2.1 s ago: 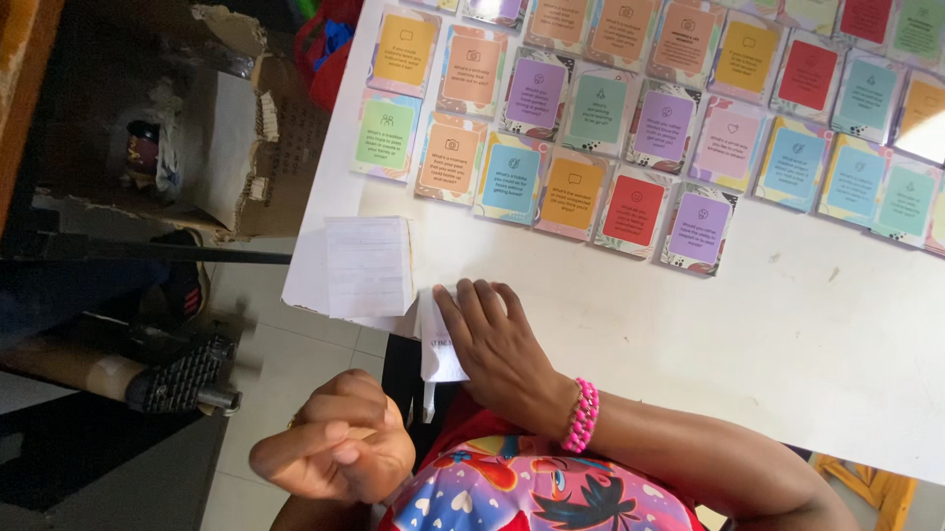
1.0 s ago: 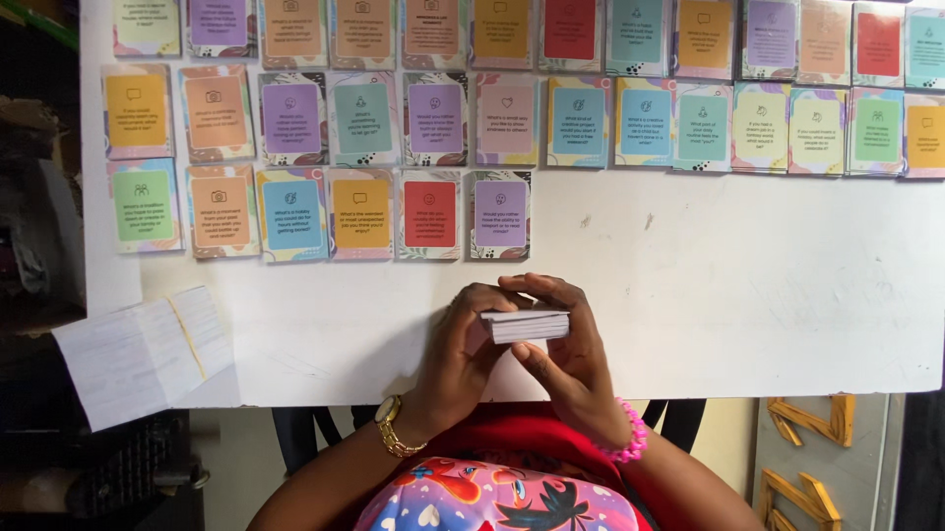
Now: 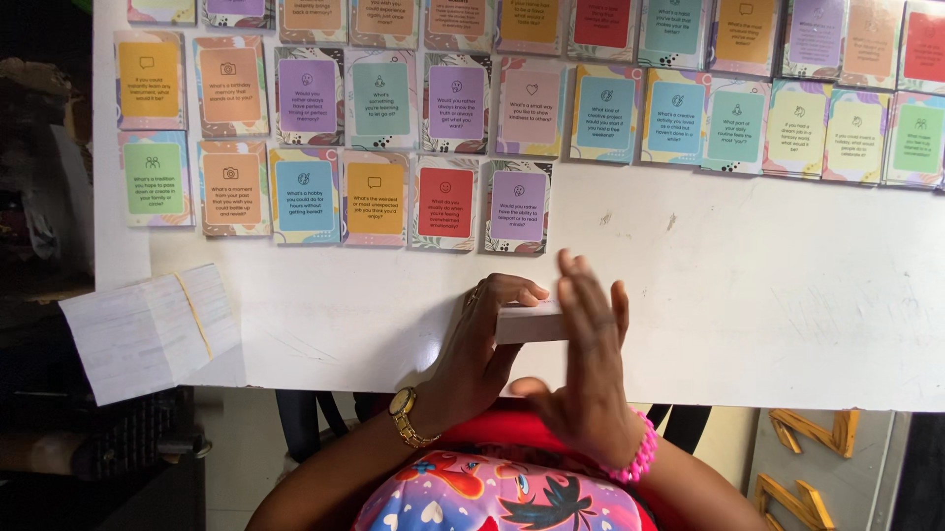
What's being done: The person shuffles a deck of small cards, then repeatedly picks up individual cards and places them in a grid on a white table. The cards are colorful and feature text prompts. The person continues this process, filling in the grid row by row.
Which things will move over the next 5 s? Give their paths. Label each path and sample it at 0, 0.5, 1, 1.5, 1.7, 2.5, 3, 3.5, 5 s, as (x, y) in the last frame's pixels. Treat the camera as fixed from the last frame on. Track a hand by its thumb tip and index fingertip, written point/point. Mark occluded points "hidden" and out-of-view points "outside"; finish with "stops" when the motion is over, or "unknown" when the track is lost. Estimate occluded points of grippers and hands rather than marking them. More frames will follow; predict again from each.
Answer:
thick deck of prompt cards: (530, 322) (537, 325) (539, 331) (543, 284) (534, 216) (555, 195) (558, 198) (558, 198) (528, 150)
left hand: (524, 325)/(534, 302) (545, 352)/(529, 311) (539, 332)/(531, 320) (553, 303)/(552, 252) (547, 233)/(536, 178) (540, 184)/(559, 169) (541, 195)/(558, 170) (544, 195)/(558, 171) (497, 162)/(494, 139)
right hand: (501, 386)/(546, 283) (513, 366)/(535, 262) (522, 337)/(530, 314) (550, 295)/(560, 248) (562, 235)/(576, 209) (584, 200)/(586, 185) (573, 215)/(596, 198) (575, 214)/(595, 208) (601, 188)/(608, 177)

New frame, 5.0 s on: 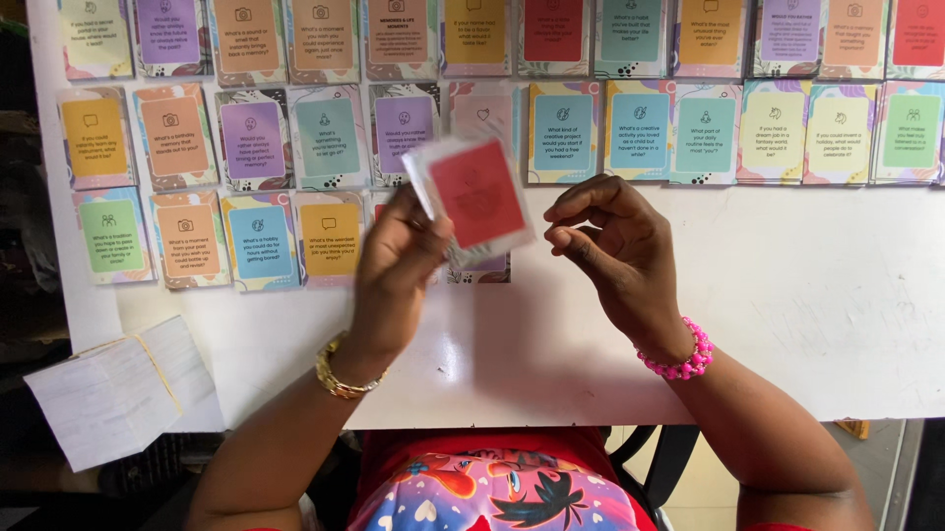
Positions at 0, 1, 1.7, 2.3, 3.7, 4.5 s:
thick deck of prompt cards: (471, 198) (475, 196) (508, 232) (486, 210) (491, 217) (504, 224)
thin stack of red prompt cards: hidden (602, 165) (590, 197) (597, 190) (575, 203) (581, 212)
left hand: (436, 217)/(437, 187) (466, 215)/(463, 188) (497, 245)/(494, 219) (469, 228)/(468, 196) (469, 227)/(478, 207) (491, 230)/(489, 224)
right hand: (554, 228)/(562, 214) (602, 180)/(622, 127) (535, 243)/(562, 224) (612, 183)/(635, 125) (584, 204)/(566, 173) (537, 235)/(552, 204)

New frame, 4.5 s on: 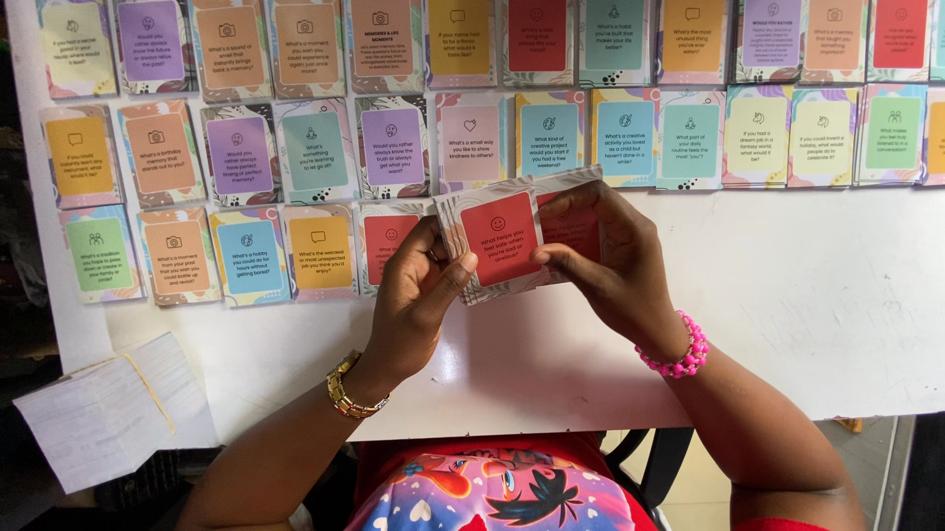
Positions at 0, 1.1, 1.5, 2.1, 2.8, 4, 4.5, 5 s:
thick deck of prompt cards: (492, 240) (488, 236) (484, 243) (458, 219) (488, 242) (483, 243) (452, 223) (483, 239)
left hand: (479, 248)/(477, 240) (474, 246)/(471, 221) (474, 252)/(470, 233) (440, 225)/(441, 197) (479, 256)/(468, 241) (465, 258)/(461, 234) (434, 237)/(434, 208) (468, 254)/(460, 224)
right hand: (525, 248)/(540, 217) (556, 217)/(539, 194) (530, 243)/(546, 227) (589, 202)/(589, 155) (525, 247)/(547, 233) (533, 236)/(549, 225) (591, 212)/(608, 117) (528, 245)/(535, 216)

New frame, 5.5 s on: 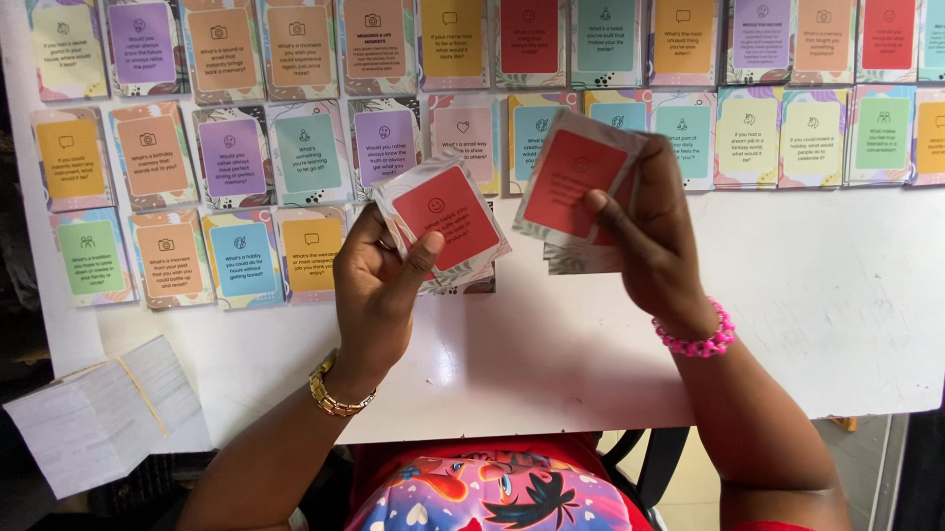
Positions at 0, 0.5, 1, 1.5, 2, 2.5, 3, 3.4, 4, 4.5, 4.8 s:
thick deck of prompt cards: (442, 221) (480, 251) (483, 257) (471, 257) (449, 234) (465, 247) (472, 250) (454, 247) (465, 245) (457, 278) (345, 377)
thin stack of red prompt cards: (580, 186) (560, 236) (562, 236) (555, 244) (588, 197) (559, 232) (555, 242) (533, 242) (543, 223) (574, 196) (555, 226)
left hand: (438, 235)/(428, 207) (475, 263)/(466, 231) (490, 273)/(476, 239) (481, 272)/(471, 235) (446, 246)/(436, 219) (466, 256)/(452, 235) (478, 260)/(461, 246) (468, 257)/(460, 244) (455, 256)/(460, 224) (434, 295)/(437, 254) (330, 391)/(327, 355)
right hand: (587, 198)/(600, 162) (574, 234)/(552, 194) (512, 247)/(529, 232) (528, 236)/(545, 241) (602, 180)/(597, 166) (566, 217)/(552, 182) (512, 261)/(527, 225) (509, 260)/(535, 242) (543, 227)/(531, 206) (584, 209)/(614, 113) (566, 237)/(588, 168)

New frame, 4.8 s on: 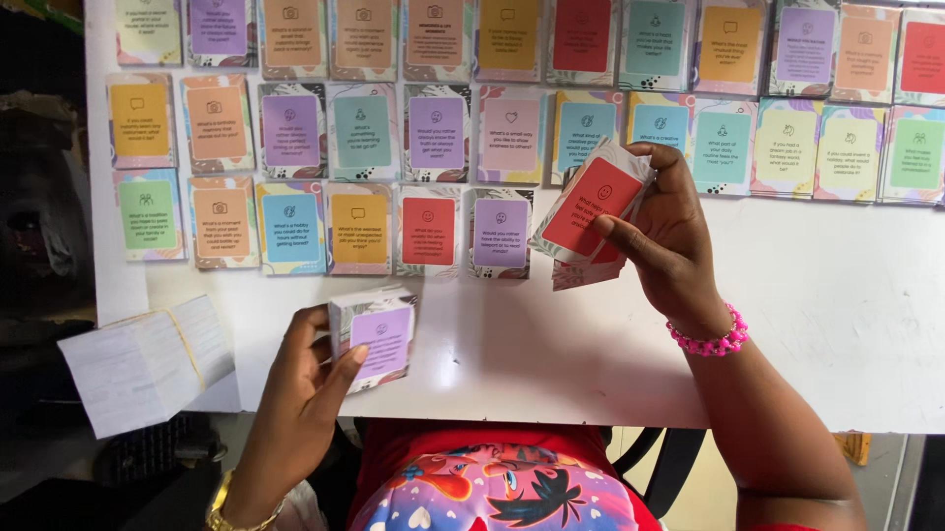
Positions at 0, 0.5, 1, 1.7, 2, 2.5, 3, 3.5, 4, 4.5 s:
thick deck of prompt cards: (375, 339) (347, 348) stops
thin stack of red prompt cards: (594, 208) (553, 272) (519, 344) (515, 348) (530, 354) (522, 349) (513, 345) (531, 347) (524, 327) (541, 336)
left hand: (364, 348)/(362, 316) (334, 365)/(312, 320) (514, 357)/(482, 278) (517, 350)/(528, 315) (510, 357)/(535, 335) (517, 347)/(539, 335) (520, 342)/(529, 336) (527, 359)/(536, 332) (508, 345)/(521, 330) (529, 341)/(518, 352)
right hand: (604, 218)/(631, 153) (561, 286)/(579, 203) (513, 353)/(505, 329) (510, 363)/(515, 343) (514, 369)/(532, 338) (506, 422)/(541, 383) (485, 417)/(530, 343) (522, 392)/(542, 294) (515, 362)/(558, 283) (552, 361)/(587, 316)

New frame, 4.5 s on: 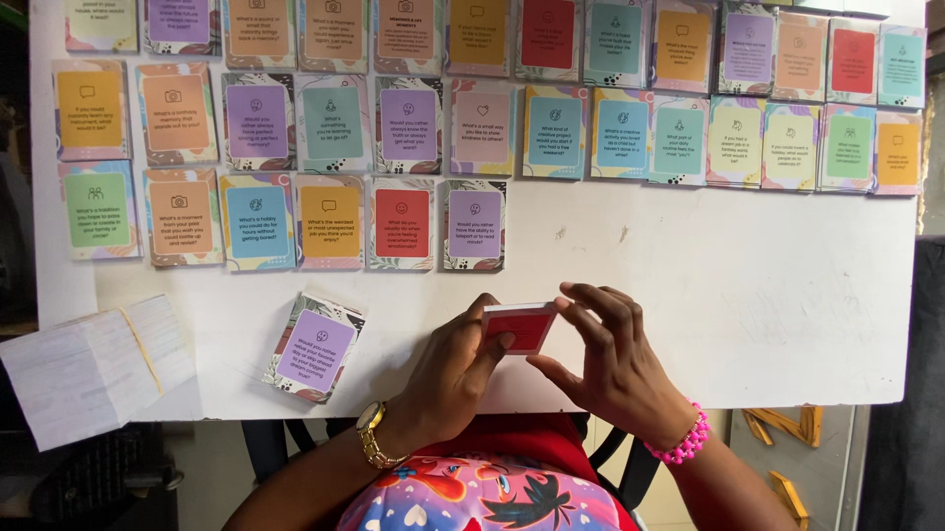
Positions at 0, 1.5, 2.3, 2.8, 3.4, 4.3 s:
thin stack of red prompt cards: (518, 327) (548, 234) (545, 228) stops
left hand: (507, 333)/(496, 345) (511, 291)/(531, 247) (500, 281)/(524, 242) (498, 277)/(520, 244) (500, 278)/(519, 242) (511, 272)/(509, 245)
right hand: (530, 353)/(563, 304) (561, 283)/(577, 196) (565, 280)/(576, 196) (566, 280)/(575, 213) (569, 276)/(573, 211) (571, 276)/(580, 267)

